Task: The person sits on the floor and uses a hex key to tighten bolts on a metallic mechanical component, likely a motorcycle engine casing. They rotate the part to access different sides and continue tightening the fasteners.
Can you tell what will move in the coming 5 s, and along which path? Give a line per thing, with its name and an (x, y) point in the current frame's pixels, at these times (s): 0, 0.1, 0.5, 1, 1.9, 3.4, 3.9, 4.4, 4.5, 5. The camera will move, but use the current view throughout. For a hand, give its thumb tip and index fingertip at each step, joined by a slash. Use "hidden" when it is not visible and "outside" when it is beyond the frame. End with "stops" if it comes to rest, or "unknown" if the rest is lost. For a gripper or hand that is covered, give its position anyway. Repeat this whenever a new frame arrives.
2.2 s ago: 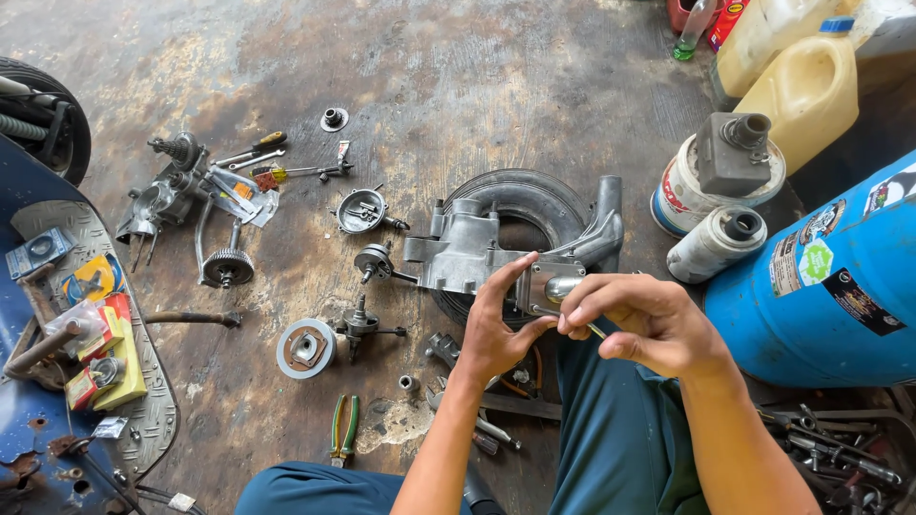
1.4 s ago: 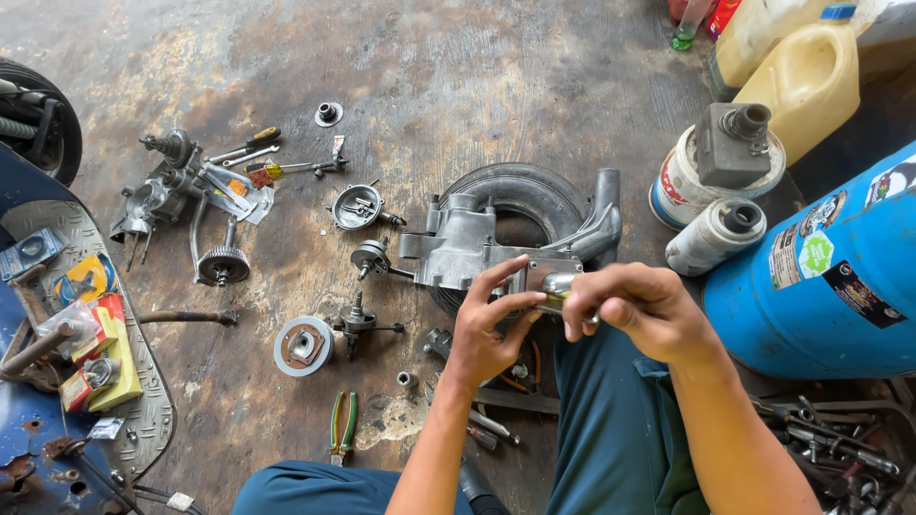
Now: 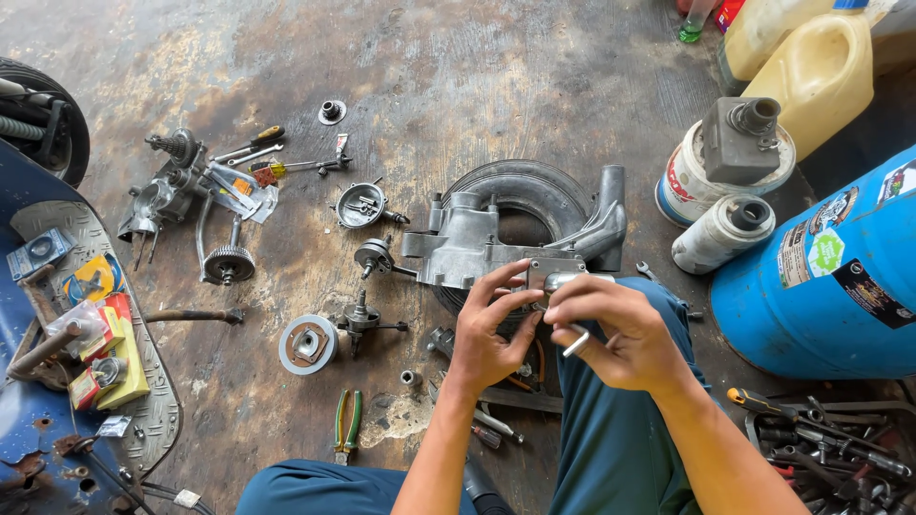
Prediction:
silver L-shaped hex key: (575, 332) (578, 325) (586, 315) (587, 323) (581, 317) (630, 290) stops
left hand: (541, 309)/(545, 293) (542, 309)/(545, 293) (541, 310)/(541, 292) (543, 306)/(542, 292) (543, 303)/(544, 295) (539, 311)/(537, 308) (540, 316)/(530, 312) stops
right hand: (554, 330)/(555, 325) (554, 330)/(569, 321) (558, 319)/(566, 313) (561, 317)/(545, 312) (562, 313)/(572, 312) (575, 301)/(579, 302) (576, 305)/(586, 301) (578, 304)/(587, 301) (579, 307)/(588, 303) (574, 311)/(583, 307)

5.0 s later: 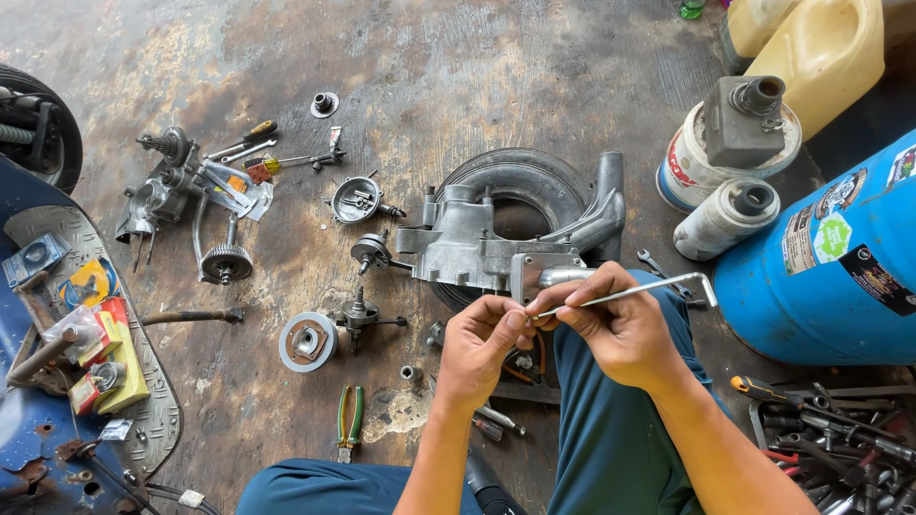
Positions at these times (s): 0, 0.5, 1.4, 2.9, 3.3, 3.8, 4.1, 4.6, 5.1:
silver L-shaped hex key: (624, 293) (603, 273) (596, 277) (645, 313) (605, 319) (576, 310) (564, 311) (555, 318) (547, 326)
small metal bolt: (530, 319) (554, 322) (563, 325) (534, 327) (531, 302) (517, 302) (516, 303) (519, 306) (522, 309)
left hand: (518, 311)/(524, 312) (559, 341)/(554, 313) (567, 338)/(520, 317) (536, 340)/(529, 323) (530, 307)/(519, 272) (518, 306)/(510, 269) (521, 307)/(515, 290) (526, 300)/(524, 296) (529, 311)/(517, 300)
right hand: (565, 309)/(574, 305) (591, 292)/(587, 285) (594, 295)/(585, 285) (567, 325)/(563, 317) (543, 311)/(541, 309) (522, 306)/(520, 301) (522, 306)/(513, 302) (514, 311)/(517, 298) (569, 368)/(558, 326)

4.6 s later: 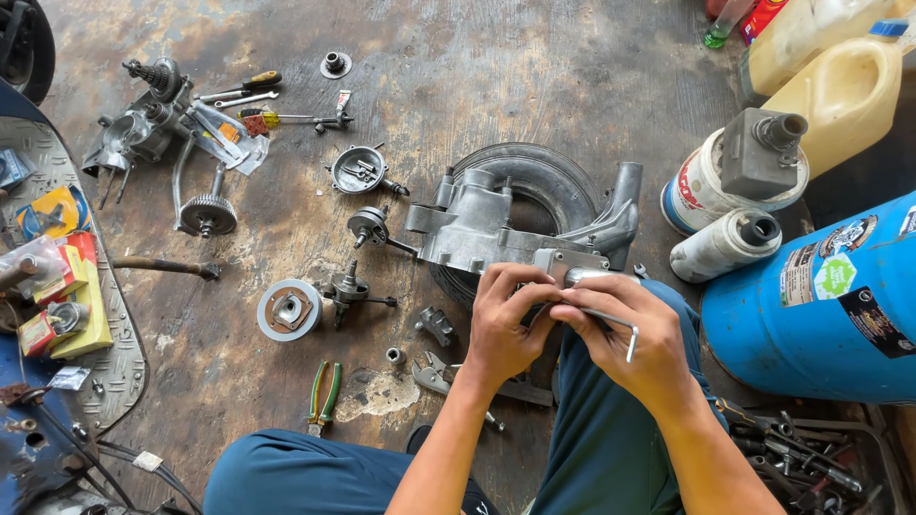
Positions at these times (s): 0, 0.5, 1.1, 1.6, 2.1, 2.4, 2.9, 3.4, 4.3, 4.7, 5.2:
silver L-shaped hex key: (604, 318) (603, 325) (601, 334) (619, 333) (608, 311) (616, 321) (627, 335) (624, 326) (615, 328) (631, 341) (634, 335)
left hand: (563, 296)/(566, 292) (565, 308)/(559, 295) (565, 302)/(571, 294) (573, 304)/(571, 290) (575, 298)/(577, 291) (570, 302)/(564, 292) (580, 304)/(577, 291) (582, 301)/(582, 303) (576, 302)/(587, 306) (559, 312)/(594, 291) (568, 305)/(573, 303)
right hand: (560, 306)/(565, 293) (623, 370)/(613, 326) (617, 345)/(598, 339) (591, 331)/(592, 321) (639, 323)/(635, 300) (627, 323)/(640, 356) (605, 328)/(611, 327) (589, 329)/(607, 326) (598, 333)/(592, 303) (607, 331)/(590, 328) (683, 382)/(614, 308)

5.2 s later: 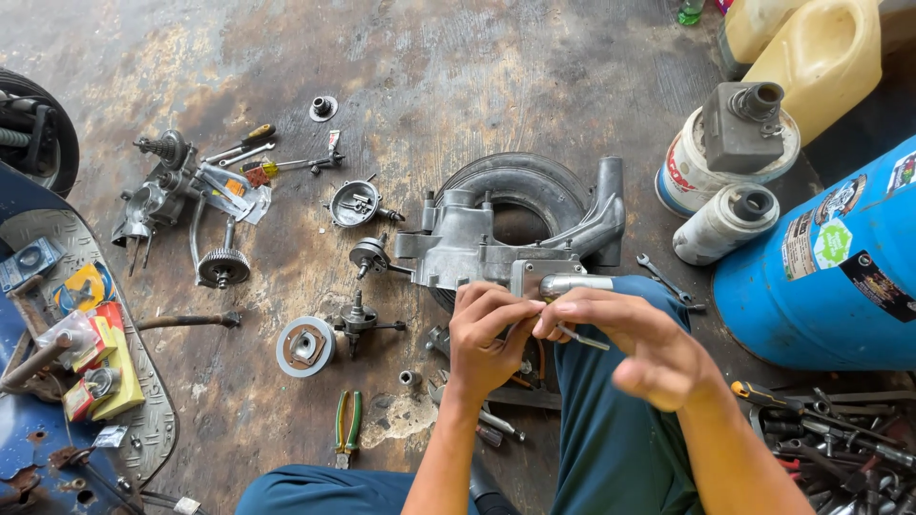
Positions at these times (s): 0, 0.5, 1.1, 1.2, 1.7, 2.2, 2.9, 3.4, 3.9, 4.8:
silver L-shaped hex key: (575, 335) (556, 320) (575, 333) (581, 338) (573, 337) (573, 323) (572, 340) (587, 337) (551, 317) (569, 330)
left hand: (537, 309)/(540, 307) (556, 324)/(533, 279) (553, 326)/(521, 254) (552, 323)/(520, 254) (548, 318)/(522, 251) stops
right hand: (625, 376)/(555, 310) (563, 350)/(571, 323) (560, 330)/(614, 362) (557, 336)/(626, 364) (566, 372)/(590, 347) (583, 350)/(581, 310) (612, 385)/(568, 346) (619, 363)/(571, 345) (571, 305)/(551, 290) (599, 372)/(576, 342)

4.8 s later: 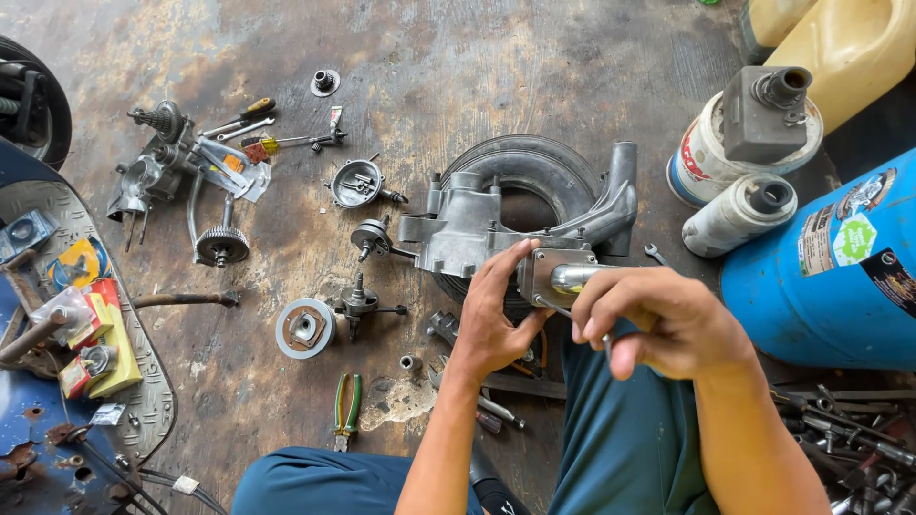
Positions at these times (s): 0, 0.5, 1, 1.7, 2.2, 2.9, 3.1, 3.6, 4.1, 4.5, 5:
silver L-shaped hex key: (584, 323) (571, 313) (589, 328) (564, 309) (589, 319) (583, 338) (587, 335) (577, 345) (541, 326) (539, 338) (662, 305)
aluminium engine casing with chrome intake pipe: (510, 239) (510, 240) (507, 238) (509, 238) (510, 240) (511, 241) (511, 239) (506, 243) (501, 251) (500, 256) (517, 267)
left hand: (553, 308)/(530, 237) (553, 309)/(530, 239) (552, 309)/(528, 238) (551, 308)/(527, 237) (554, 310)/(530, 239) (553, 311)/(529, 241) (552, 311)/(529, 239) (551, 317)/(536, 240) (552, 320)/(536, 246) (551, 321)/(534, 249) (539, 328)/(545, 254)
right hand: (615, 369)/(591, 336) (577, 332)/(561, 304) (566, 331)/(651, 364) (581, 286)/(578, 296) (579, 322)/(633, 353) (574, 368)/(592, 341) (571, 368)/(590, 337) (580, 366)/(563, 355) (563, 342)/(558, 350) (572, 348)/(560, 357) (789, 307)/(705, 309)

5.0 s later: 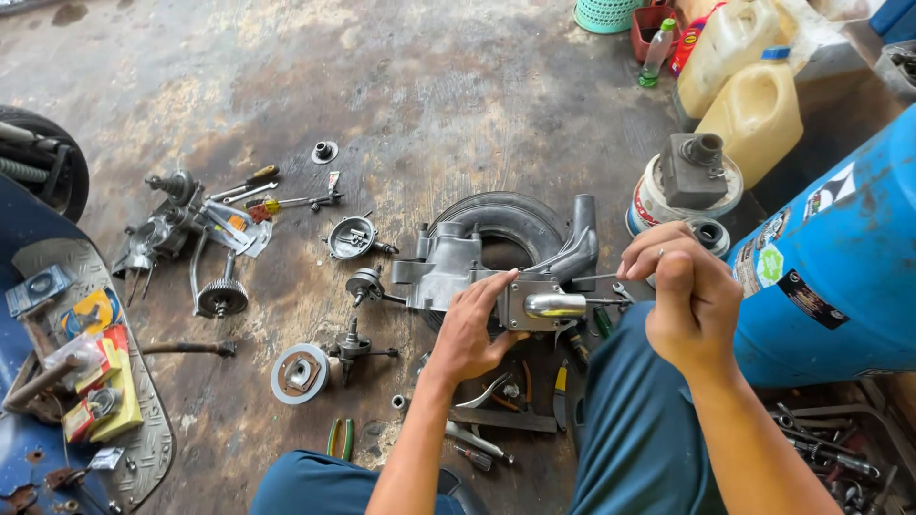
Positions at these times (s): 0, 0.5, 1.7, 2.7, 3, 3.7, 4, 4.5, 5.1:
silver L-shaped hex key: (598, 278) (618, 260) (652, 250) (626, 251) (622, 239) (615, 235) (627, 229) (654, 225) (639, 231)
aluminium engine casing with chrome intake pipe: (494, 282) (500, 267) (498, 238) (496, 232) (494, 231) (496, 232) (499, 236) (507, 250) (485, 244)
left hand: (516, 337)/(517, 268) (512, 297)/(494, 236) (490, 234)/(459, 182) (484, 217)/(462, 170) (482, 220)/(462, 173) (486, 222)/(472, 185) (488, 229)/(477, 191) (512, 264)/(495, 212) (473, 247)/(445, 216)
right hand: (677, 262)/(632, 282) (641, 229)/(613, 250) (679, 210)/(637, 224) (622, 223)/(599, 236) (610, 227)/(592, 239) (599, 231)/(586, 242) (614, 226)/(601, 231) (636, 219)/(622, 228) (627, 228)/(615, 235)

